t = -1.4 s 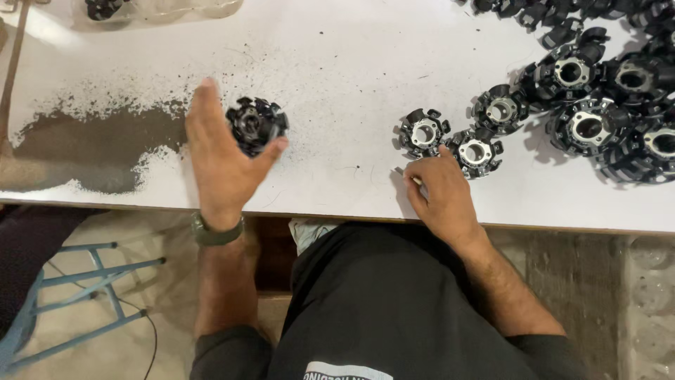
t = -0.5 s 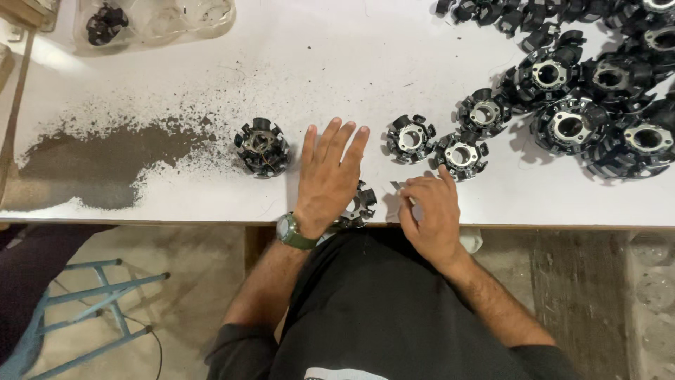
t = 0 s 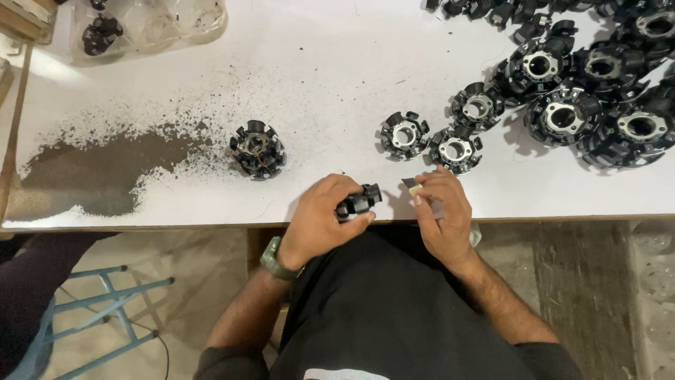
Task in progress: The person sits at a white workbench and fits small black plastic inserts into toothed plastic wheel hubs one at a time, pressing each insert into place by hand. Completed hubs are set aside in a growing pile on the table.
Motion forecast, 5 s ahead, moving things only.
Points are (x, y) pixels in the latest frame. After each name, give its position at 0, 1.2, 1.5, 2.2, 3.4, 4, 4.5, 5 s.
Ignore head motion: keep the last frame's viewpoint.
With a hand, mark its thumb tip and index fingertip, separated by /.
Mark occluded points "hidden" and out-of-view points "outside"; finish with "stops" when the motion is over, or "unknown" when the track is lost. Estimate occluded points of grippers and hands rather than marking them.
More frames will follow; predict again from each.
black toothed hub with metal centre: (358, 203) (377, 201) stops
small blade with taped handle: (413, 188) (406, 204) (403, 211) (404, 211) (408, 208) (405, 204) stops
left hand: (372, 212)/(359, 191) (383, 209)/(374, 198) (376, 201)/(374, 194) (377, 203)/(373, 201) (369, 196)/(375, 168) (363, 202)/(366, 193) (358, 217)/(355, 192) (364, 200)/(365, 192)
right hand: (418, 194)/(419, 191) (402, 209)/(409, 197) (396, 210)/(398, 199) (397, 208)/(399, 199) (401, 204)/(404, 197) (395, 201)/(398, 194) stops

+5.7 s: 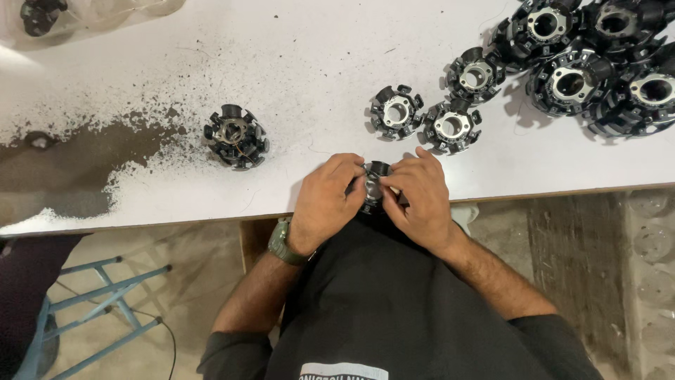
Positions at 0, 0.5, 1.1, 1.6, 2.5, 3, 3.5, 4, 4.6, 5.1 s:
black toothed hub with metal centre: (373, 187) (372, 187) (374, 187) (389, 144) (390, 88) stops
black toothed hub with metal centre: (233, 133) (233, 133) (233, 133) (235, 129) (370, 186) (364, 188) stops
left hand: (359, 180)/(359, 173) (356, 183)/(357, 177) (359, 184)/(360, 175) (270, 126)/(201, 96) (369, 202)/(374, 183) (364, 190)/(361, 180) (361, 192)/(361, 182) (369, 192)/(364, 185) (364, 191)/(360, 188) (362, 190)/(352, 178)
right hand: (384, 188)/(385, 180) (383, 188)/(384, 181) (385, 187)/(385, 182) (401, 140)/(400, 135) (399, 189)/(404, 177) (385, 197)/(387, 188) (380, 198)/(380, 188) (381, 196)/(384, 188) (380, 197)/(380, 189) (389, 188)/(390, 180)

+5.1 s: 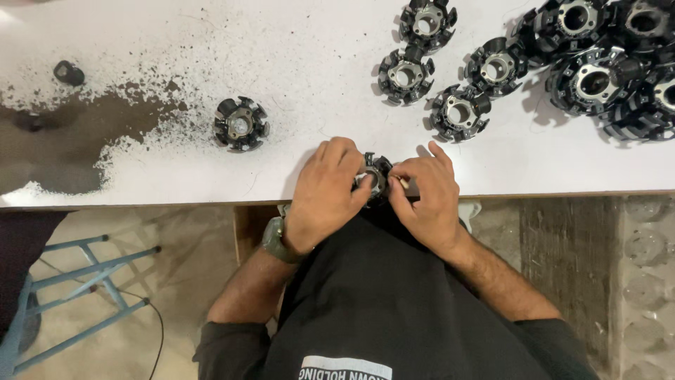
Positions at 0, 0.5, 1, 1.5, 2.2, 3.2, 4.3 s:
black toothed hub with metal centre: (369, 179) (370, 178) (373, 178) (373, 179) (376, 174) (405, 91) (405, 91)
black toothed hub with metal centre: (241, 123) (241, 123) (241, 123) (241, 123) (241, 123) (337, 168) (336, 167)
small blade with taped handle: (403, 184) (402, 178) (401, 174) (393, 184) hidden (396, 152) (362, 175)
left hand: (368, 180)/(358, 168) (362, 170)/(362, 157) (367, 176)/(369, 164) (361, 171)/(360, 160) (363, 183)/(360, 174) (349, 184)/(352, 158) (341, 171)/(337, 164)
right hand: (395, 179)/(398, 172) (391, 175)/(395, 169) (390, 172)/(392, 164) (384, 183)/(385, 172) (384, 170)/(385, 165) (399, 159)/(401, 149) (356, 174)/(356, 163)

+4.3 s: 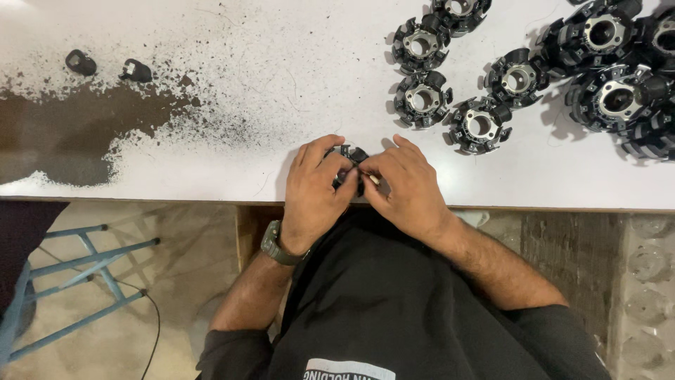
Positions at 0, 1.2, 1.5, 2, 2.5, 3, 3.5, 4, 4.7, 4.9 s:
small blade with taped handle: (372, 179) (377, 183) (380, 186) (380, 184) (383, 188) (382, 188) (382, 189) (381, 186) (384, 178) (382, 177)
left hand: (351, 175)/(347, 167) (348, 179)/(346, 171) (353, 173)/(346, 169) (349, 173)/(341, 175) (352, 174)/(347, 167) (353, 175)/(348, 166) (351, 177)/(348, 172) (339, 171)/(334, 163) (346, 173)/(338, 160) (347, 171)/(343, 157)

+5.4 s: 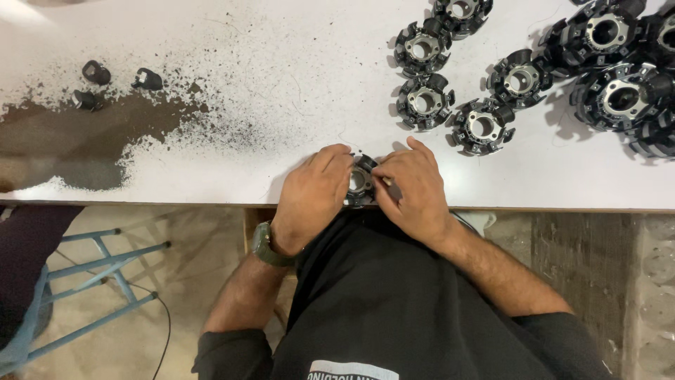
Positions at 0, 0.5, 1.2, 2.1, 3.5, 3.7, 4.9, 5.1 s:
black toothed hub with metal centre: (360, 179) (362, 181) (362, 179) (424, 108) (428, 75) (487, 89) outside outside
black toothed hub with metal centre: (482, 127) (482, 127) (482, 127) (509, 115) (492, 156) (537, 180) outside outside
black toothed hub with metal centre: (520, 80) (520, 80) (520, 80) (520, 80) (480, 152) (524, 174) outside outside
small blade with taped handle: (385, 182) hidden hidden (445, 173) stops
pile of black toothed hubs: (632, 68) (632, 68) (632, 68) (632, 68) (632, 68) (632, 68) outside outside
left hand: (350, 172)/(353, 159) (346, 178)/(345, 167) (345, 179)/(344, 168) (437, 140)/(427, 74) (428, 116)/(456, 37) (478, 133)/(520, 56) (660, 107)/outside outside
right hand: (376, 180)/(377, 171) (375, 183)/(374, 173) (373, 181)/(369, 174) (472, 144)/(497, 128) (467, 186)/(491, 173) (498, 202)/(535, 186) (632, 156)/outside outside

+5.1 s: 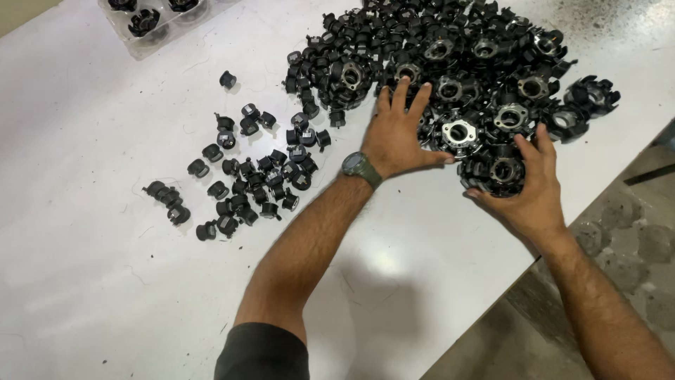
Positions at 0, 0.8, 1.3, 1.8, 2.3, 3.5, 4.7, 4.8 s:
black toothed hub with metal centre: (406, 77) (436, 41) (436, 41) (436, 41) hidden hidden hidden hidden
black toothed hub with metal centre: (504, 171) (531, 121) (531, 121) (531, 121) hidden hidden hidden hidden
black toothed hub with metal centre: (485, 176) (512, 130) (512, 130) (512, 130) hidden hidden hidden hidden
pile of black toothed hubs: (483, 100) (460, 69) (460, 69) (460, 69) (460, 69) hidden hidden hidden
bunch of small black plastic inserts: (245, 174) (245, 174) (261, 177) (265, 86) (274, 119) stops
left hand: (453, 163)/(425, 83) (378, 267)/(368, 227) (270, 222)/(211, 148) (294, 100)/(206, 49) outside/(356, 365) outside outside (211, 371)/(191, 348)
right hand: (469, 198)/(520, 135) (497, 150)/(568, 94) (289, 220)/(303, 138) (271, 114)/(293, 45) (369, 268)/(371, 215) outside outside outside/(277, 379)

